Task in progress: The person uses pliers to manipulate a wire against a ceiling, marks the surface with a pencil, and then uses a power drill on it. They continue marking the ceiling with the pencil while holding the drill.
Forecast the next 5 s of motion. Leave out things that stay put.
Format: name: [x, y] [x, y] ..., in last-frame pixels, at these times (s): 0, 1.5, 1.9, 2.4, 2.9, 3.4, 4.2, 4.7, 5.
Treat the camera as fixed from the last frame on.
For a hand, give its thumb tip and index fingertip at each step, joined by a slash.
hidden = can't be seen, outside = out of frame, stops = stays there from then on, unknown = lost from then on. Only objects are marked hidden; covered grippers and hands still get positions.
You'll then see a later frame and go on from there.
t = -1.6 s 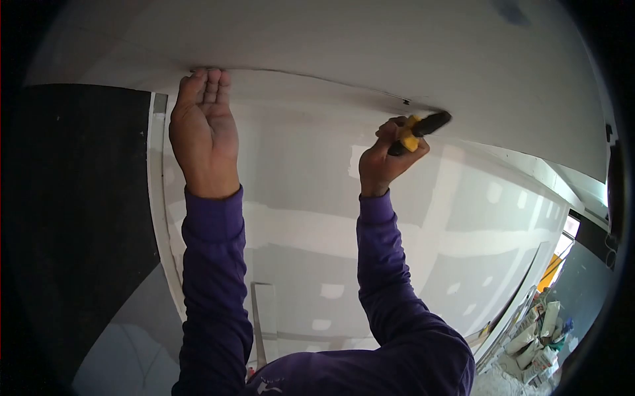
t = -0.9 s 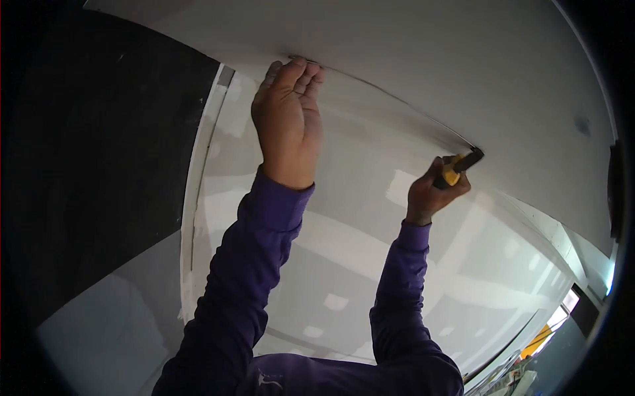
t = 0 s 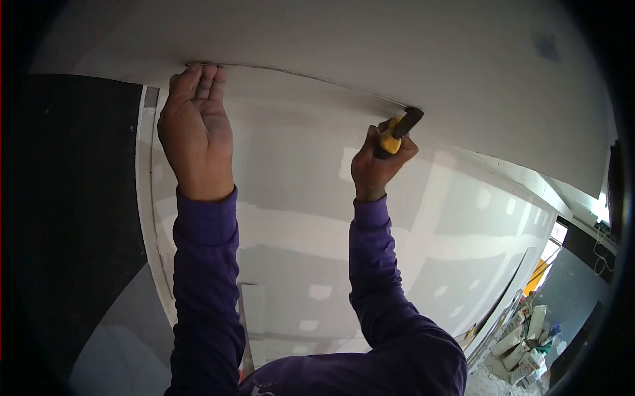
yellow and black pliers: [397, 133] [397, 134] [425, 142] [411, 147] [393, 136] [391, 137] [392, 137] [412, 153] [402, 157]
thin metal wire: [306, 76] [283, 72] [282, 73] [293, 76] [295, 80] [293, 79] [278, 77] stops
left hand: [194, 66]/[192, 70] [191, 66]/[187, 71] [189, 67]/[187, 70] [191, 74]/[191, 71] [188, 75]/[186, 75] [187, 74]/[186, 75] [186, 74]/[182, 78] stops
right hand: [376, 129]/[394, 133] [373, 130]/[393, 130] [387, 130]/[404, 134] [390, 140]/[407, 143] [370, 135]/[393, 133] [367, 136]/[388, 134] [370, 133]/[390, 136] [382, 142]/[401, 150] [381, 144]/[397, 153]

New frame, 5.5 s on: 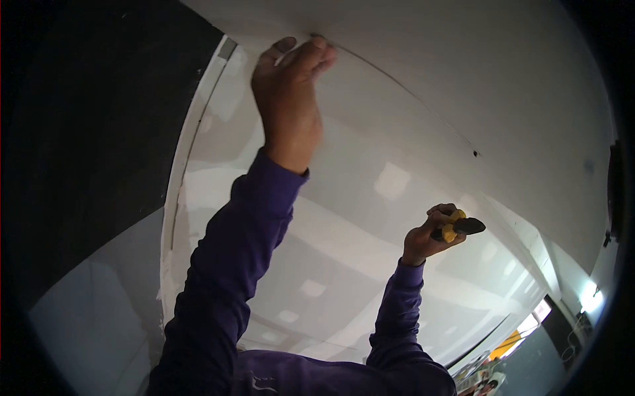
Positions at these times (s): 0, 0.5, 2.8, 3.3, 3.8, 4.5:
yellow and black pliers: [454, 227] [417, 268] [342, 344] hidden hidden outside
thin metal wire: [405, 88] [418, 100] hidden hidden hidden hidden
left hand: [317, 42]/[302, 38] [323, 55]/[317, 42] [424, 148]/[417, 149] unknown
right hand: [441, 212]/[452, 219] [409, 256]/[413, 257] [336, 343]/[339, 345] unknown

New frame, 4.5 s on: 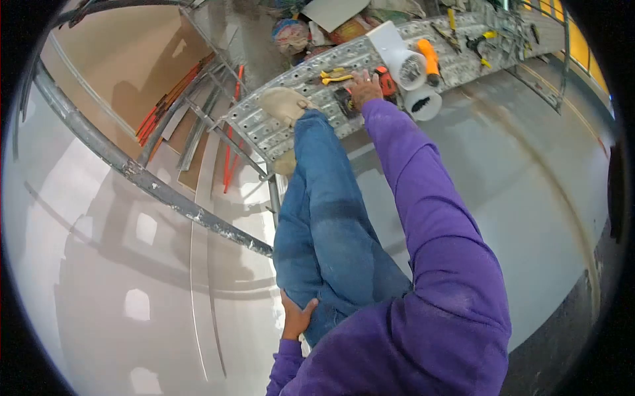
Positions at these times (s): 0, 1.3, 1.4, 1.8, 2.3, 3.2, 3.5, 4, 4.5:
left hand: [316, 301]/[283, 288] outside unknown

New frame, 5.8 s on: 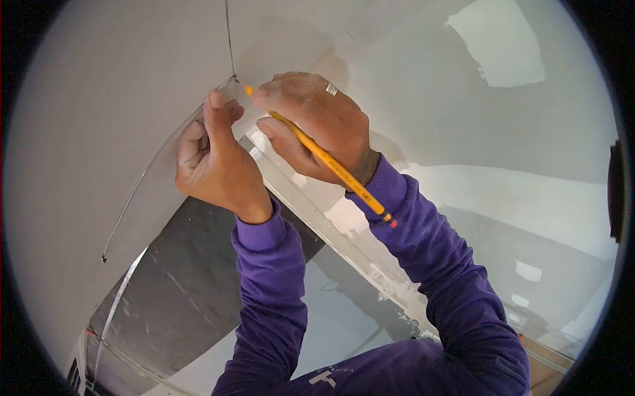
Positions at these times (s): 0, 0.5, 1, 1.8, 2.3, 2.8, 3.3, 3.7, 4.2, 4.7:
thin metal wire: [159, 150] [160, 151] [161, 151] [157, 147] [149, 143] [142, 143] [142, 151] [147, 153] [133, 191] [161, 194]
yellow pencil with red eraser: [317, 150] [296, 150] [286, 161] [295, 158] [301, 163] [303, 161] [278, 167] [275, 168] [280, 168] [247, 185]
left hand: [212, 93]/[224, 105] [213, 93]/[222, 102] [217, 98]/[223, 105] [236, 257]/[237, 261] [230, 272]/[231, 274] [227, 281]/[228, 284] [217, 292]/[217, 294] [133, 312]/[119, 309] [89, 265]/[78, 270] [91, 290]/[73, 293]
right hand: [266, 120]/[266, 97] [258, 113]/[254, 94] [250, 115]/[245, 92] [253, 97]/[244, 95] [248, 98]/[247, 96] [254, 100]/[254, 90] [241, 123]/[241, 120] [239, 125]/[239, 118] [247, 123]/[247, 117] [221, 157]/[221, 150]

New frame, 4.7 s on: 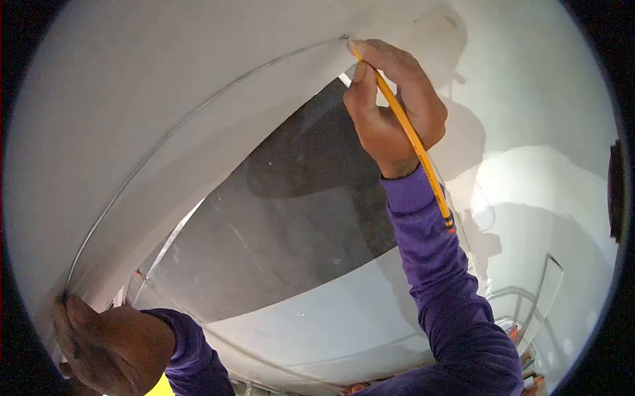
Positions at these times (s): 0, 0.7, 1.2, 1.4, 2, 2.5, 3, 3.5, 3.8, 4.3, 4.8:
thin metal wire: [177, 127] [174, 165] [159, 187] [158, 191] [149, 205] [150, 207] [148, 210] [156, 189] [174, 158] [187, 113] [183, 41]
yellow pencil with red eraser: [409, 130] [337, 167] [311, 185] [304, 192] [289, 206] [290, 210] [287, 209] [318, 191] [362, 167] [430, 142] [513, 123]
left hand: [75, 324]/[51, 329] [68, 316]/[54, 314] [64, 309]/[53, 312] [63, 307]/[50, 310] [62, 296]/[43, 300] [65, 298]/[42, 303] [60, 312]/[47, 314] [53, 306]/[46, 280] [60, 299]/[57, 279] [72, 287]/[66, 284] [70, 286]/[60, 291]
right hand: [355, 66]/[363, 48] [299, 119]/[294, 106] [272, 140]/[270, 130] [264, 148]/[263, 138] [246, 166]/[248, 154] [244, 169]/[246, 160] [243, 171]/[245, 161] [273, 139]/[276, 129] [311, 106]/[316, 93] [374, 58]/[383, 36] [446, 5]/outside

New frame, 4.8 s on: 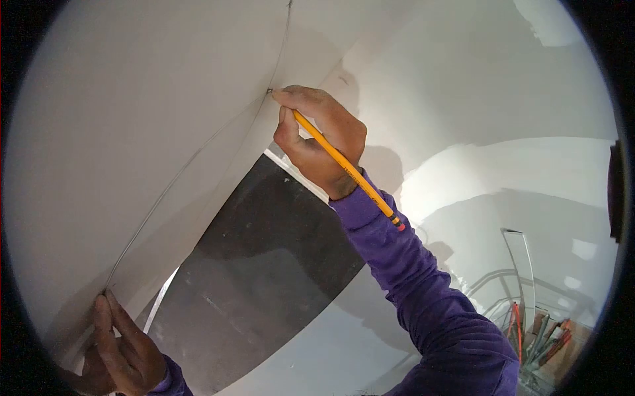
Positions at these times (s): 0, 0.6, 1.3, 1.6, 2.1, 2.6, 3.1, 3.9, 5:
thin metal wire: [179, 174] [165, 146] [199, 149] [150, 172] hidden hidden hidden hidden [270, 328]
yellow pencil with red eraser: [340, 159] [388, 124] [476, 104] [457, 128] [413, 265] outside [139, 395] [114, 304] outside
left hand: [103, 298]/[97, 298] [109, 296]/[102, 297] [106, 294]/[104, 290] [109, 280]/[101, 284] [120, 270]/[104, 278] [95, 287]/[106, 299] [207, 379]/[193, 386] [422, 354]/[427, 349] unknown
right hand: [287, 109]/[283, 94] [308, 53]/[303, 33] [461, 58]/[390, 48] [389, 82]/[354, 65] [285, 287]/[329, 130] outside [158, 345]/[117, 332] [126, 280]/[109, 289] [218, 328]/[233, 335]

